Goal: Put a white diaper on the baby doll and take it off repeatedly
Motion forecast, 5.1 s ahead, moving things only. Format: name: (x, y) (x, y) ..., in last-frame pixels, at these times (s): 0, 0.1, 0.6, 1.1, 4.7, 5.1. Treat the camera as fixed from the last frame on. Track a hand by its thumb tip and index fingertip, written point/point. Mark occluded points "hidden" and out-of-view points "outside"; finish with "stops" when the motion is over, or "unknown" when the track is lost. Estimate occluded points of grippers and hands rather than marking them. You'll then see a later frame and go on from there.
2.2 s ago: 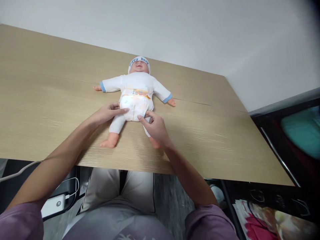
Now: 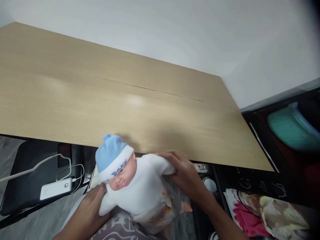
baby doll in white outfit: (147, 197) (141, 206) (133, 193) (135, 195) (125, 199) (126, 204)
white diaper: (159, 211) (153, 221) (144, 205) (144, 207) (158, 206) (158, 206)
left hand: (109, 211)/(112, 193) (106, 218)/(108, 200) (102, 215)/(103, 198) (132, 210)/(134, 195) (149, 231)/(153, 213) (150, 239)/(158, 221)
right hand: (167, 168)/(155, 156) (159, 177)/(148, 166) (148, 172)/(144, 163) (149, 185)/(146, 182) (156, 155)/(154, 153) (136, 172)/(134, 159)

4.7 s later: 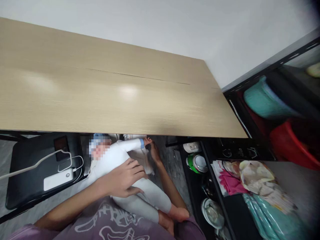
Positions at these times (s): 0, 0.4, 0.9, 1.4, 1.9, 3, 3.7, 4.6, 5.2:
baby doll in white outfit: (122, 175) (123, 176) (118, 182) (127, 190) (129, 136) (127, 81) (128, 73) (126, 69) (126, 69)
white diaper: (143, 159) (143, 159) (143, 159) (143, 159) (143, 159) (143, 159) (143, 159) (143, 159) (136, 157)
left hand: (144, 193)/(147, 180) (145, 198)/(151, 184) (94, 183)/(89, 175) (92, 192)/(84, 171) (106, 127)/(104, 112) (111, 71)/(101, 64) (104, 64)/(98, 73) (118, 140)/(114, 126) (136, 149)/(136, 153)
right hand: (149, 137)/(147, 137) (130, 152)/(127, 142) (118, 153)/(114, 148) (144, 158)/(136, 144) (150, 122)/(154, 119) (144, 78)/(150, 75) (147, 76)/(151, 71) (149, 124)/(149, 117) (140, 152)/(142, 151)

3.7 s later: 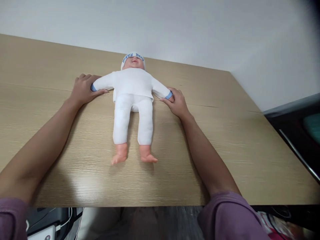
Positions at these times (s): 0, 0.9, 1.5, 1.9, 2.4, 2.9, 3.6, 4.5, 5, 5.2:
baby doll in white outfit: (134, 95) (131, 96) (131, 96) (131, 96) (131, 96) (131, 96) (131, 96) (126, 82) (125, 85) (125, 87)
white diaper: hidden hidden outside outside outside outside (125, 218) (133, 163) (132, 158) (131, 156)
left hand: (101, 87)/(94, 95) outside/(106, 218) (144, 225)/(143, 215) outside outside/(126, 224) outside (131, 153)/(155, 157) (158, 129)/(168, 105) (156, 112)/(166, 90) (154, 116)/(162, 94)
right hand: (160, 98)/(164, 89) (171, 208)/(176, 211) (151, 225)/(152, 209) outside outside/(160, 225) (117, 199)/(118, 171) (116, 199)/(119, 171) (116, 143)/(122, 121) unknown

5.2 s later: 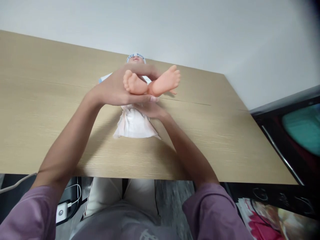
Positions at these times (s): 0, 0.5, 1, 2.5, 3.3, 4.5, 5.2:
baby doll in white outfit: (136, 83) (139, 93) (136, 91) (134, 101) stops
white diaper: (138, 138) (138, 128) (138, 128) (135, 102) (135, 110) stops
left hand: (157, 102)/(163, 87) (145, 128)/(150, 111) (112, 130)/(127, 127) (130, 85)/(124, 94) (155, 104)/(152, 98) (150, 110)/(149, 96) (151, 109)/(149, 97)

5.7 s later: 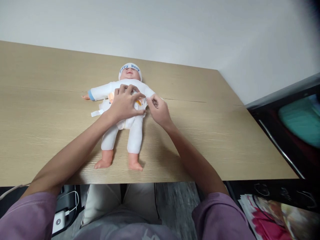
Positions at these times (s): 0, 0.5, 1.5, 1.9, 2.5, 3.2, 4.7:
left hand: (144, 112)/(144, 98) (145, 113)/(144, 97) (108, 104)/(107, 99) (103, 111)/(97, 109) (121, 94)/(115, 103) (114, 93)/(109, 96) (121, 127)/(115, 124)
right hand: (147, 97)/(151, 106) (146, 98)/(149, 106) (133, 105)/(131, 96) (109, 105)/(110, 98) (113, 101)/(112, 87) (127, 92)/(120, 86) (128, 130)/(131, 124)

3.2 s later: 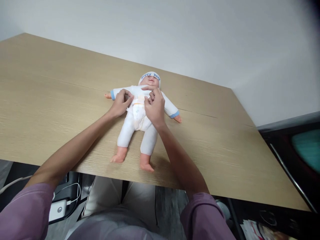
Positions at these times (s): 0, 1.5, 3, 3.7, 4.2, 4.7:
baby doll in white outfit: (142, 107) (142, 107) (142, 107) (142, 107) (149, 110) outside
white diaper: (141, 115) (143, 115) (143, 116) (143, 116) (149, 122) outside
left hand: (135, 95)/(130, 97) (138, 127)/(132, 124) (139, 124)/(137, 119) (127, 110)/(123, 99) (134, 106)/(125, 98) unknown
right hand: (148, 97)/(143, 90) (143, 131)/(147, 127) (146, 127)/(150, 132) (167, 121)/(171, 115) (167, 105)/(169, 105) (167, 220)/(157, 203)

